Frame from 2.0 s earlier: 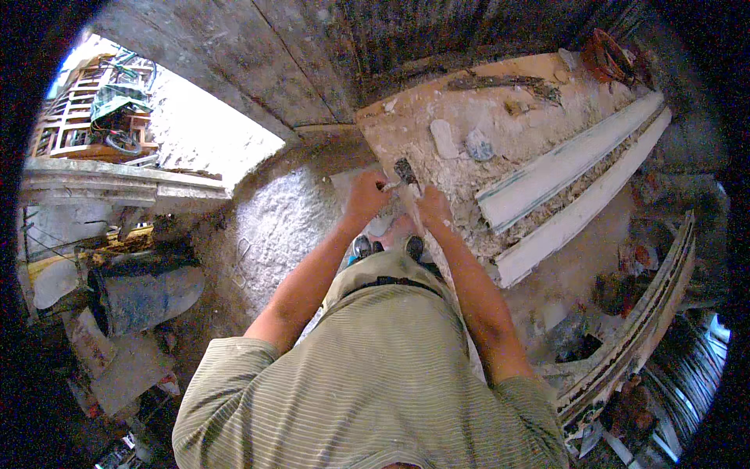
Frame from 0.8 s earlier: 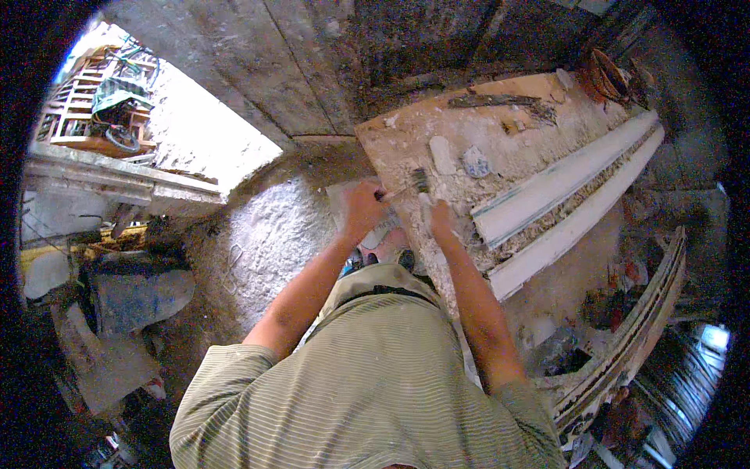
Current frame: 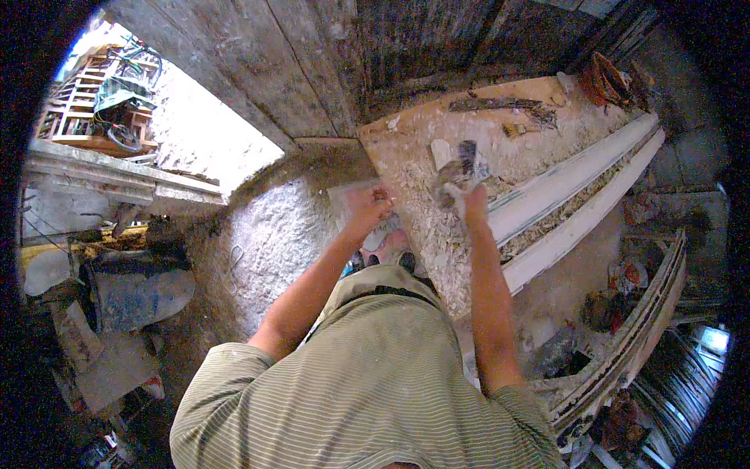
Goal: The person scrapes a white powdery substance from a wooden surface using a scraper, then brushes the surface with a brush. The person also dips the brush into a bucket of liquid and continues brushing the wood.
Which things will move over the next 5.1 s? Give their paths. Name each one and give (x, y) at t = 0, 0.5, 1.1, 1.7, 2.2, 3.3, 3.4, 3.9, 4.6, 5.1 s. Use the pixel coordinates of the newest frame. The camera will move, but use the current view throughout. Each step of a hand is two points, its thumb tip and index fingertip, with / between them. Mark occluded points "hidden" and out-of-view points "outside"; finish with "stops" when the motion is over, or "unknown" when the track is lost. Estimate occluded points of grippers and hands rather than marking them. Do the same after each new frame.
metal putty knife: (468, 159) (443, 147) hidden hidden hidden hidden hidden (418, 189) hidden hidden
grey plaster-smeared scraper plate: (451, 185) (474, 172) stops
white scraper plate: (441, 154) (441, 154) (407, 204) (405, 203) (403, 200) (401, 198) (401, 200) (402, 209) (400, 207) (395, 211)
left hand: (391, 199)/(389, 193) (381, 209)/(380, 206) (407, 212)/(410, 217) (402, 218)/(400, 220) (405, 210)/(409, 210) (403, 211)/(406, 210) (400, 210)/(403, 211) (393, 193)/(400, 197) (400, 215)/(402, 226) (393, 211)/(401, 217)
right hand: (445, 186)/(459, 182) (443, 169)/(449, 166) (434, 223)/(439, 224) (417, 224)/(420, 224) (408, 223)/(413, 221) (403, 214)/(409, 213) (405, 215)/(410, 217) (426, 212)/(428, 196) (409, 228)/(417, 227) (400, 236)/(411, 225)

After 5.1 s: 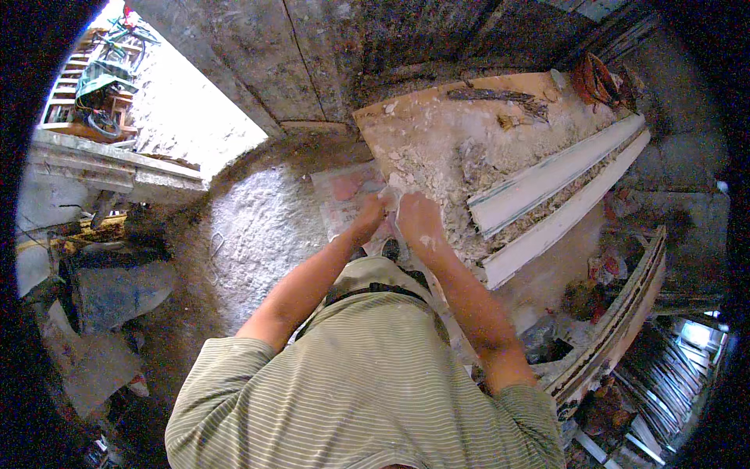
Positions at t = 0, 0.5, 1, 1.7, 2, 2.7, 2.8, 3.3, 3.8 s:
metal putty knife: hidden hidden hidden hidden hidden (417, 152) (416, 171) (435, 172) hidden
white scraper plate: (393, 196) (392, 196) (391, 194) (392, 194) (391, 191) (395, 200) (398, 199) (410, 195) (395, 189)
left hand: (387, 196)/(394, 202) (389, 198)/(392, 203) (387, 198)/(388, 193) (386, 199)/(383, 189) (385, 201)/(387, 208) (395, 211)/(387, 206) (402, 218)/(396, 207) (402, 213)/(400, 220) (396, 213)/(391, 214)
right hand: (397, 221)/(407, 211) (401, 210)/(406, 212) (385, 228)/(403, 206) (406, 205)/(407, 208) (397, 218)/(405, 211) (416, 171)/(427, 169) (417, 192)/(420, 195) (417, 192)/(421, 192) (399, 230)/(409, 227)

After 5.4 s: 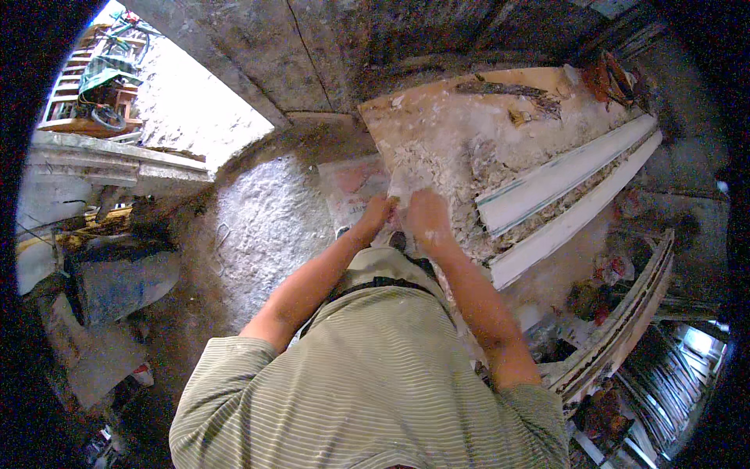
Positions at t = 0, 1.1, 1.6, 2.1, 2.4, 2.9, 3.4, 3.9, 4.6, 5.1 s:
metal putty knife: hidden hidden (433, 179) (432, 188) (430, 189) (423, 179) (398, 156) (377, 131) (415, 152) (428, 189)
white scraper plate: (400, 189) (398, 183) (398, 183) (397, 185) (395, 187) (396, 182) (333, 175) (322, 194) (398, 196) (404, 182)
left hand: (398, 199)/(396, 209) (392, 199)/(388, 196) (389, 207)/(388, 197) (390, 204)/(385, 199) (389, 205)/(385, 198) (384, 204)/(379, 201) (326, 191)/(332, 193) (318, 207)/(320, 214) (374, 187)/(381, 195) (400, 190)/(402, 199)
right hand: (395, 220)/(411, 212) (428, 196)/(431, 196) (434, 194)/(438, 191) (433, 203)/(440, 198) (433, 205)/(441, 197) (439, 198)/(449, 194) (409, 167)/(419, 162) (386, 154)/(391, 147) (419, 180)/(423, 176) (417, 209)/(425, 205)

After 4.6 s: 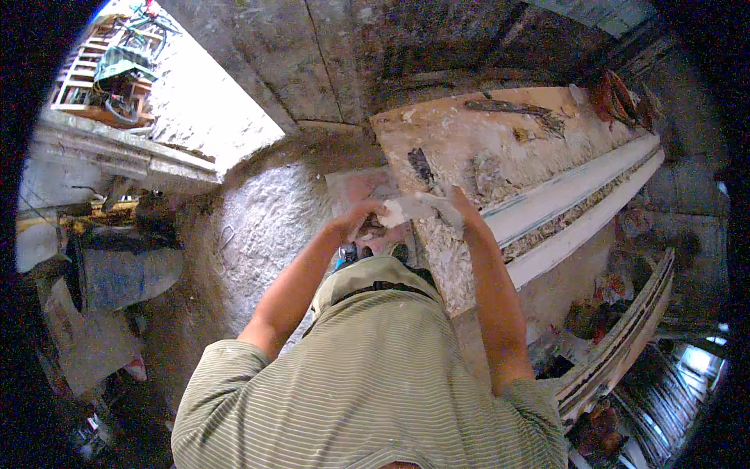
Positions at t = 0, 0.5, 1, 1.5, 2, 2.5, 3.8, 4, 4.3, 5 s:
metal putty knife: (422, 168) (433, 204) hidden hidden hidden hidden (421, 186) (439, 177) (431, 190) (425, 178)
white scraper plate: (404, 210) (410, 197) (405, 195) (402, 196) (402, 194) (390, 180) (397, 184) (396, 192) stops
left hand: (381, 200)/(387, 208) (406, 205)/(407, 213) (400, 198)/(400, 211) (401, 202)/(402, 207) (399, 200)/(400, 210) (381, 177)/(381, 180) (378, 181)/(386, 182) (387, 197)/(384, 193) (390, 206)/(386, 204) (397, 200)/(392, 194)
right hand: (425, 195)/(429, 191) (422, 223)/(429, 220) (403, 219)/(411, 208) (406, 209)/(412, 208) (399, 222)/(408, 209) (417, 214)/(420, 197) (427, 198)/(438, 194) (444, 205)/(453, 201) (437, 216)/(446, 211) (435, 203)/(441, 203)

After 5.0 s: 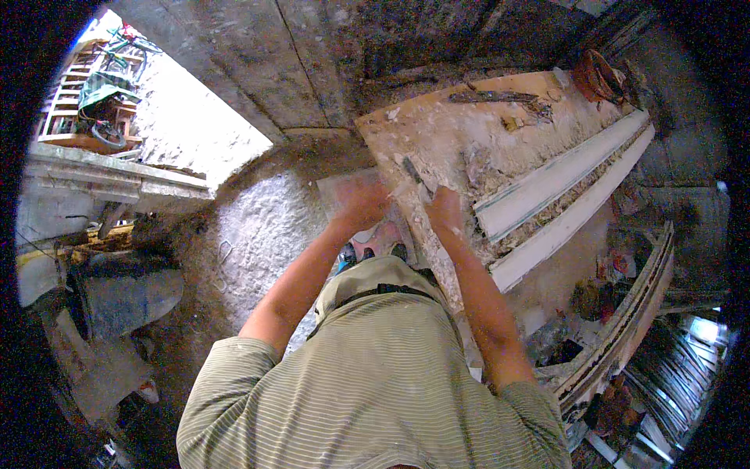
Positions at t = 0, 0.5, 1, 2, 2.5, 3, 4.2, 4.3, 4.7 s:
metal putty knife: (416, 176) (400, 184) (418, 160) (426, 187) (419, 194) (440, 181) (522, 142) (518, 137) (505, 133)
white scraper plate: (393, 192) (391, 191) (399, 186) (399, 192) (383, 197) (370, 184) hidden hidden hidden
left hand: (390, 201)/(384, 195) (386, 198)/(376, 192) (387, 187)/(379, 183) (398, 172)/(407, 175) (381, 188)/(387, 195) (368, 176)/(379, 181) (299, 211)/(304, 205) (282, 243)/(288, 235) (290, 304)/(293, 293)
right hand: (428, 201)/(435, 199) (407, 215)/(416, 210) (424, 184)/(434, 172) (425, 195)/(428, 173) (418, 204)/(424, 189) (448, 210)/(460, 199) (514, 161)/(523, 164) (514, 156)/(521, 153) (472, 135)/(479, 130)

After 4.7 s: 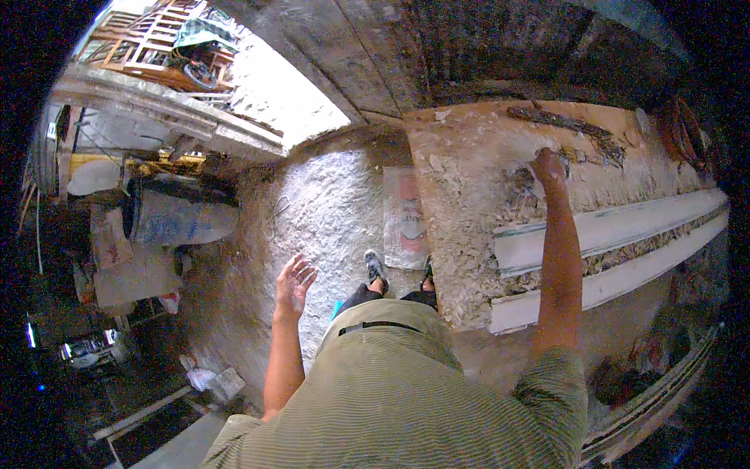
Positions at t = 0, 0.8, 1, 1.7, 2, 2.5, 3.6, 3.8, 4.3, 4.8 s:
grey plaster-smeared scraper plate: (521, 191) (521, 191) (521, 191) (521, 191) (519, 177) (486, 151) (471, 152) stops
white scraper plate: hidden hidden hidden hidden hidden hidden hidden hidden (569, 260) (563, 390)
left hand: (291, 262)/(301, 254) (264, 312)/(272, 305) (260, 319)/(269, 313) (273, 322)/(283, 314) (290, 320)/(299, 311) (328, 332)/(337, 322) (386, 269)/(391, 257) (443, 273)/(448, 246) (500, 312)/(504, 275) (523, 288)/(517, 272)
right hand: (532, 159)/(541, 156) (437, 185)/(441, 174) (463, 189)/(464, 180) (445, 195)/(448, 189) (512, 159)/(518, 158) (491, 141)/(495, 141) (520, 172)/(526, 170) (520, 212)/(527, 210) (569, 258)/(578, 250) (570, 378)/(571, 377)

